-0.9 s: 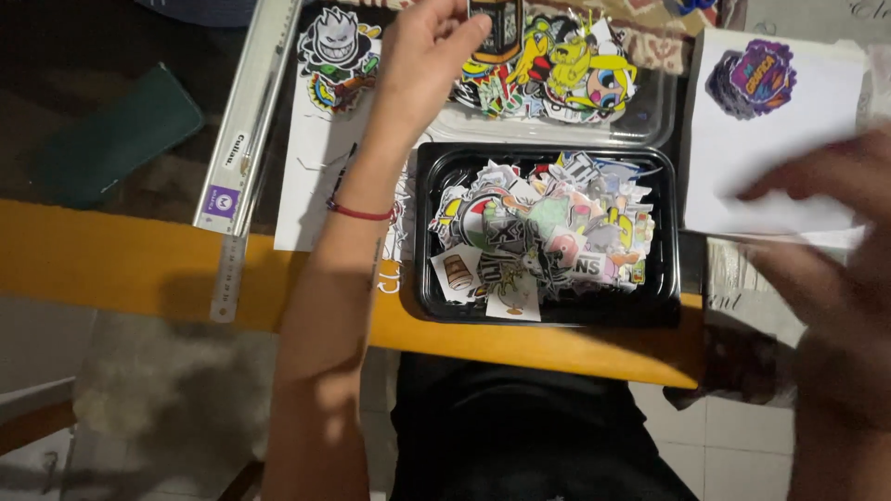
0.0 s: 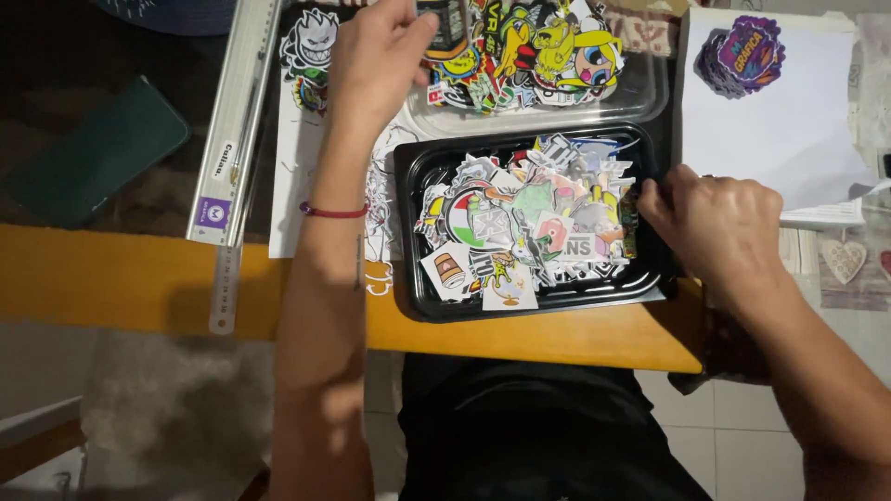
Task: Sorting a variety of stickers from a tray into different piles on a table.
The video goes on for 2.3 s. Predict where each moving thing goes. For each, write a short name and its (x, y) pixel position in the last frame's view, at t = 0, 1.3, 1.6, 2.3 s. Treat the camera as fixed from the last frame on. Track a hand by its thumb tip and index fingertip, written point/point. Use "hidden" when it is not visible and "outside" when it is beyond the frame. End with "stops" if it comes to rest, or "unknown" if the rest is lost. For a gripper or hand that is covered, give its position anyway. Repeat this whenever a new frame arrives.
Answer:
black plastic tray of stickers: (535, 223) (533, 230) (533, 230) (525, 176)
clear plastic tray of colorful stickers: (536, 58) outside outside outside
black and amber whiskey bottle sticker: (444, 26) outside outside outside
left hand: (429, 20)/(404, 52) outside outside outside
right hand: (653, 184)/(690, 201) outside (587, 72)/(589, 51) (581, 91)/(564, 90)

